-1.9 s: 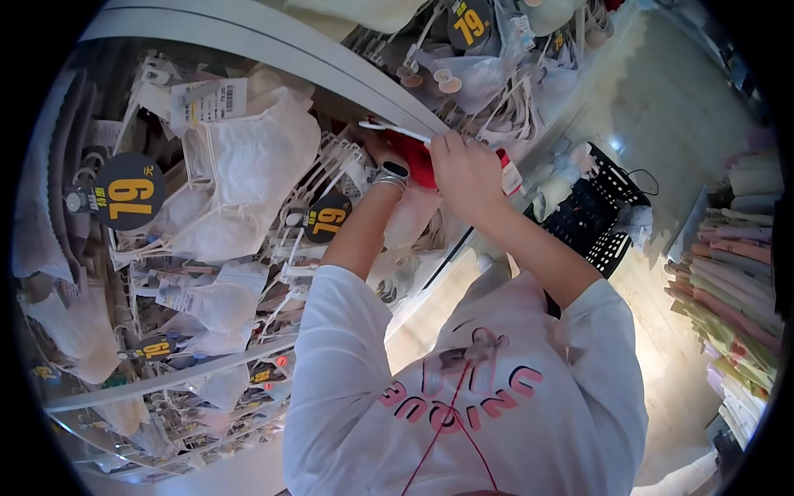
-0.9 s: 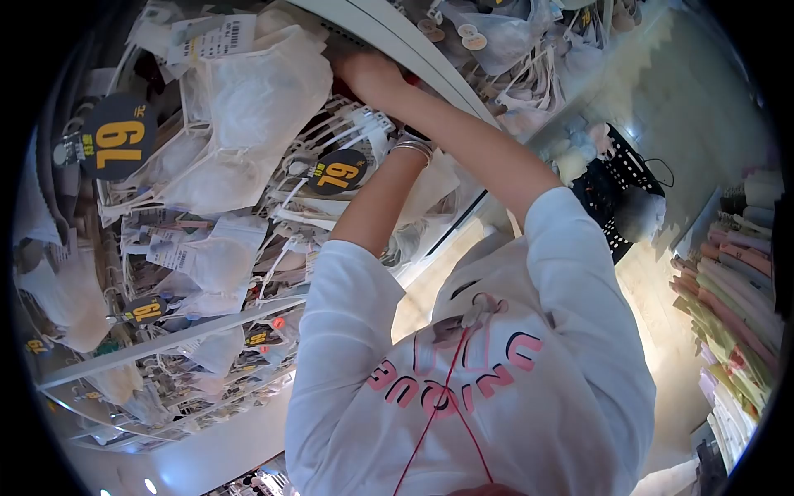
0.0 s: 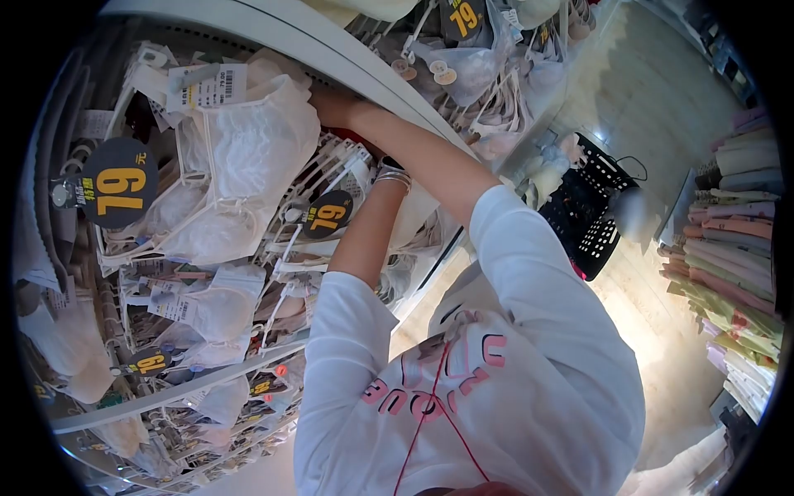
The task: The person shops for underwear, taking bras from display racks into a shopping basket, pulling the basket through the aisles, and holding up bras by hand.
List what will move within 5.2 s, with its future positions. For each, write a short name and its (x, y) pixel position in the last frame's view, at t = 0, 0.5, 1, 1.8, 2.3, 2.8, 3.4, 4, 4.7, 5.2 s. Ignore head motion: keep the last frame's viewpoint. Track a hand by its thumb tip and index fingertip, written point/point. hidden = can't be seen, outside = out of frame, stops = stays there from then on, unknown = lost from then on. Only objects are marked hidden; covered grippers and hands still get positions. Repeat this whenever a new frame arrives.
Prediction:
red bra on white hanger: (350, 135) (348, 137) hidden hidden hidden hidden (338, 119) stops
black shopping basket with pink handle: (586, 205) (586, 205) (586, 205) (586, 205) (586, 205) (586, 205) (586, 205) (582, 211) (589, 204) (626, 174)
right hand: (293, 115)/(297, 104) (305, 119)/(305, 112) (305, 123)/(300, 109) (332, 109)/(325, 107) unknown

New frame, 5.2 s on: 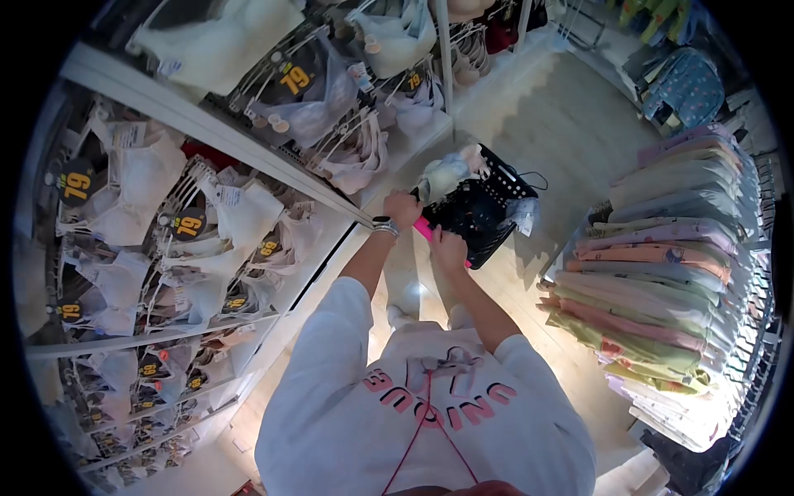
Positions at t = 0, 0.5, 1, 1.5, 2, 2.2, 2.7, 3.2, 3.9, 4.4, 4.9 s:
black shopping basket with pink handle: (474, 207) (512, 170) (531, 147) (543, 119) (561, 102) (569, 98) (575, 87) (580, 75) (579, 62) (584, 58) (586, 59)
left hand: (419, 205)/(411, 207) (466, 163)/(455, 163) (493, 129)/(484, 134) (522, 101)/(513, 107) (546, 83)/(538, 87) (550, 77)/(542, 82) (561, 65)/(554, 69) (569, 54)/(563, 58) (577, 45)/(570, 48) (579, 41)/(574, 44) (579, 40)/(575, 42)
right hand: (437, 226)/(440, 240) (493, 174)/(490, 191) (518, 144)/(516, 159) (546, 114)/(545, 127) (566, 94)/(565, 107) (572, 87)/(570, 99) (582, 75)/(581, 85) (590, 63)/(589, 73) (594, 56)/(595, 65) stops

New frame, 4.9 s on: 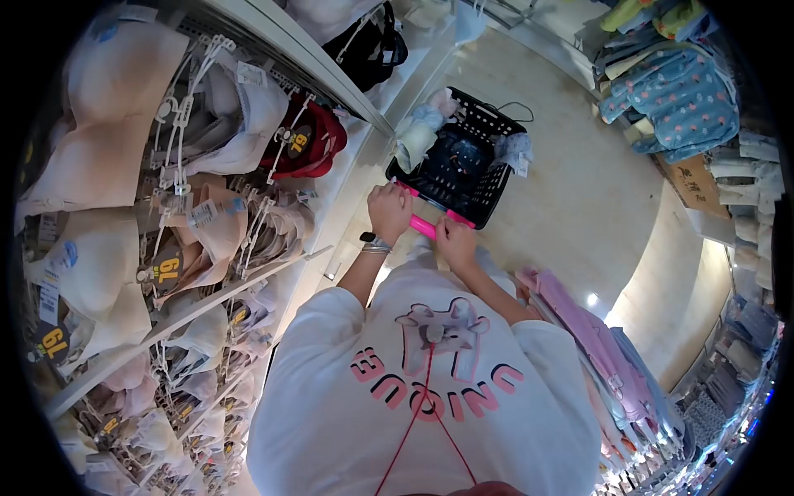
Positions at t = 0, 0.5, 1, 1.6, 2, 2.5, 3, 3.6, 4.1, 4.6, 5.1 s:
black shopping basket with pink handle: (459, 159) (452, 160) (443, 166) (438, 167) (436, 168) (435, 168) (436, 168) (442, 168) stops
pale grey bra on white hanger: (236, 118) (236, 118) (236, 118) (236, 116) (239, 134) (235, 140) (220, 142) (225, 131) (228, 130) (226, 128) (220, 116)
left hand: (408, 192)/(403, 194) (406, 192)/(402, 194) (293, 163)/(280, 167) (241, 148)/(201, 162) (224, 159)/(220, 157) (221, 168)/(219, 162) (185, 175)/(173, 189) (153, 169)/(161, 166) (172, 172)/(181, 170) (167, 166)/(176, 166) (166, 160)/(171, 157)

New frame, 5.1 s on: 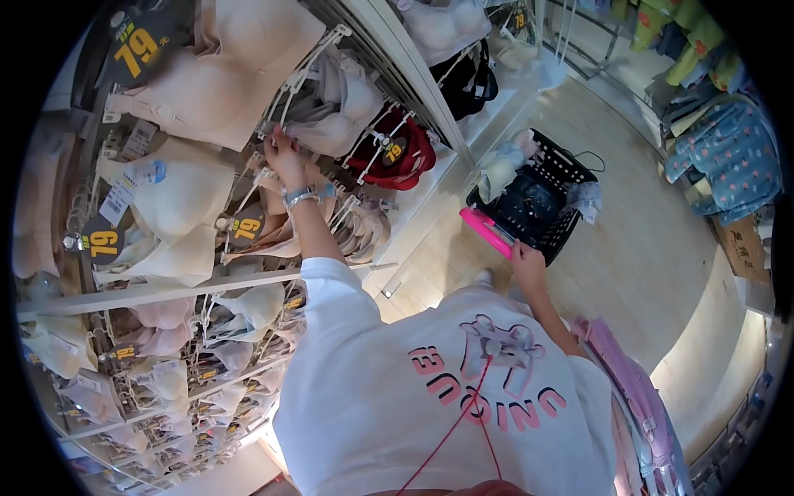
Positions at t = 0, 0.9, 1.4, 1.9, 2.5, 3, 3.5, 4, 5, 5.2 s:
black shopping basket with pink handle: (530, 198) (513, 199) (499, 203) (455, 223) (448, 249) (452, 246) (448, 230) (463, 215) (441, 229) (441, 229)
light blue lace bra: (583, 200) (583, 200) (583, 200) (583, 200) (583, 200) (583, 200) (583, 200) (526, 189) (538, 204) (538, 220)
left hand: (278, 127)/(281, 127) (336, 142)/(316, 149) (452, 195)/(453, 199) (481, 247)/(471, 244) (488, 300)/(480, 312) (505, 316)/(500, 325) (510, 326)/(501, 330) (485, 343)/(485, 340) (453, 244)/(465, 246) (433, 217)/(466, 203)
right hand: (516, 241)/(516, 250) (515, 239)/(516, 251) (518, 239)/(520, 255) (505, 256)/(511, 272) (521, 300)/(525, 304) (534, 305)/(540, 304) (534, 239)/(537, 241) (505, 189)/(516, 167) (518, 199)/(509, 183) (555, 199)/(536, 176)

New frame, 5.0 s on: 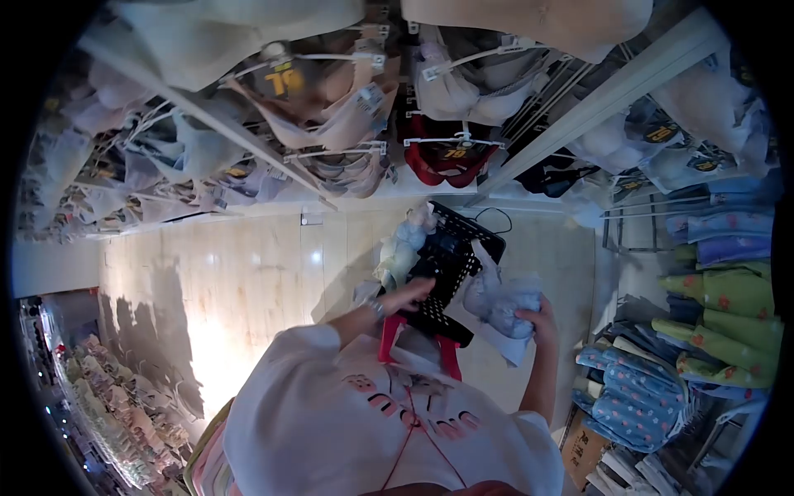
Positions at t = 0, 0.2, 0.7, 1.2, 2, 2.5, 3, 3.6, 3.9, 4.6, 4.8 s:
black shopping basket with pink handle: (444, 267) (444, 267) (444, 267) (444, 267) (444, 267) hidden hidden (398, 294) (397, 296) (361, 307) (346, 309)
light blue lace bra: (502, 304) (483, 343) (464, 382) (468, 393) (449, 364) (428, 363) (410, 360) (420, 369) (445, 362) (426, 338) (406, 333)
left hand: (430, 280)/(429, 283) (447, 254)/(476, 267) (439, 288)/(464, 293) (450, 316)/(469, 320) (439, 337)/(438, 342) unknown
right hand: (517, 314)/(520, 292) (544, 349)/(546, 318) (544, 351)/(538, 326) (542, 346)/(527, 329) (502, 324)/(503, 319) (463, 350)/(462, 348) (465, 357)/(464, 358) (471, 340)/(472, 342) (469, 326)/(473, 326) (436, 281)/(438, 278) (420, 281)/(421, 277)

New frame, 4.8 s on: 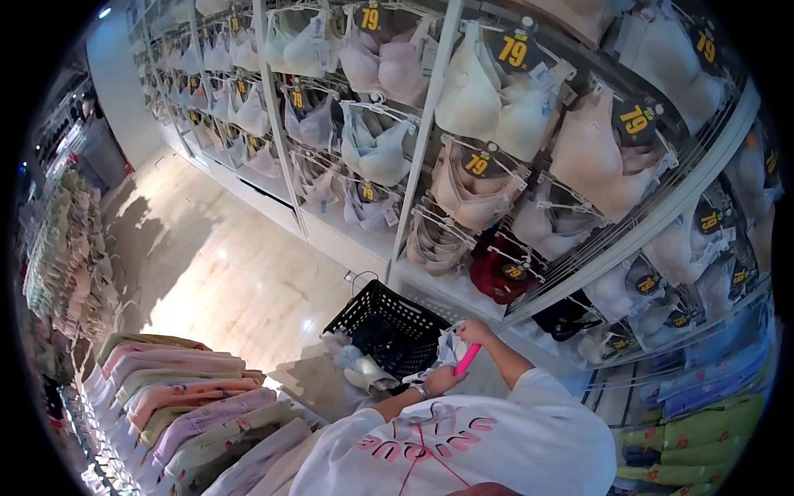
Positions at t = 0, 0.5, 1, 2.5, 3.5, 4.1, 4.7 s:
black shopping basket with pink handle: (387, 332) (357, 307) (336, 288) (379, 304) (455, 353) (491, 399) (532, 425)
light blue lace bra: (448, 350) (415, 328) (398, 309) (406, 349) (420, 400) (474, 426) (507, 450)
left hand: (468, 373)/(454, 379) (427, 350)/(415, 357) (402, 332)/(390, 338) (400, 367)/(390, 370) (398, 401)/(390, 397) (465, 427)/(458, 428) (494, 457)/(485, 455)
right hand: (459, 335)/(458, 335) (425, 315)/(426, 316) (414, 297)/(416, 279) (414, 340)/(413, 338) (425, 399)/(430, 392) (480, 420)/(481, 409) (515, 447)/(513, 437)

